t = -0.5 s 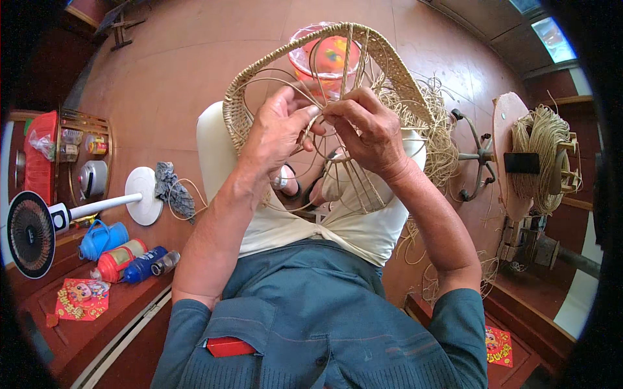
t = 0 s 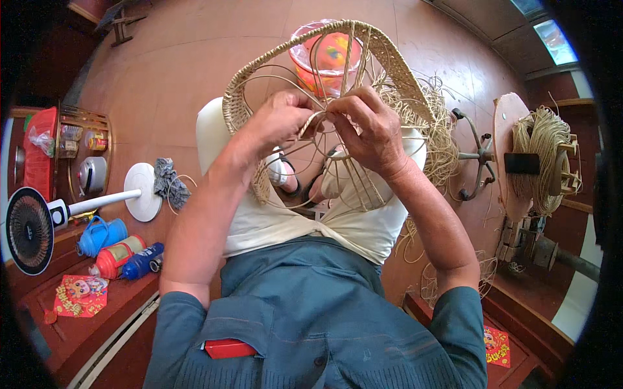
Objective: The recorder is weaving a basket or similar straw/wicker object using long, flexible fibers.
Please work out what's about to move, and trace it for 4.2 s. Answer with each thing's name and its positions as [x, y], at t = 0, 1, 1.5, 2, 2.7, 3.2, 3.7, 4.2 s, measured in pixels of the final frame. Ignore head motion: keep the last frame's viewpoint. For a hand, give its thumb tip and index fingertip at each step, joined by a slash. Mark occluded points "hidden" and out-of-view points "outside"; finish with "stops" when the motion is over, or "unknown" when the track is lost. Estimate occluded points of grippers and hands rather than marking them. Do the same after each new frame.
long tan weaving strand: [308, 124] [300, 122] [314, 117] [312, 129] [325, 125] [317, 114] [314, 105] [316, 105]
left hand: [321, 115]/[319, 119] [313, 126]/[316, 131] [310, 123]/[310, 119] [302, 137]/[304, 126] [312, 127]/[319, 111] [314, 115]/[313, 113] [317, 106]/[319, 111] [318, 108]/[321, 109]
right hand: [334, 114]/[333, 107] [325, 121]/[317, 123] [324, 124]/[318, 129] [326, 126]/[324, 135] [330, 130]/[326, 140] [346, 122]/[346, 111] [343, 122]/[330, 110] [346, 119]/[326, 112]

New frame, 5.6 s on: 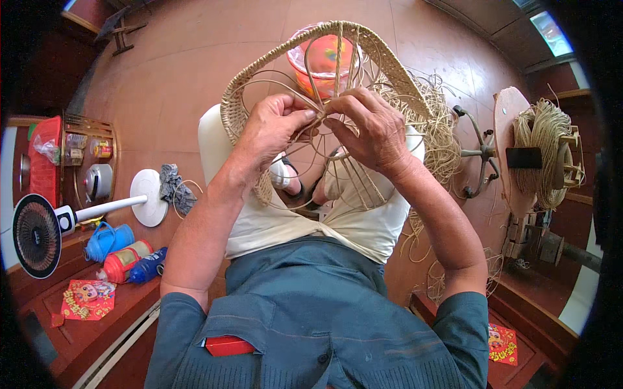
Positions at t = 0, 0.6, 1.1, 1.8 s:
left hand: [314, 108]/[317, 113] [314, 125]/[324, 132] [313, 123]/[321, 125] [326, 123]/[319, 124]
right hand: [332, 119]/[334, 109] [340, 120]/[320, 115] [343, 121]/[319, 114] [335, 119]/[331, 110]

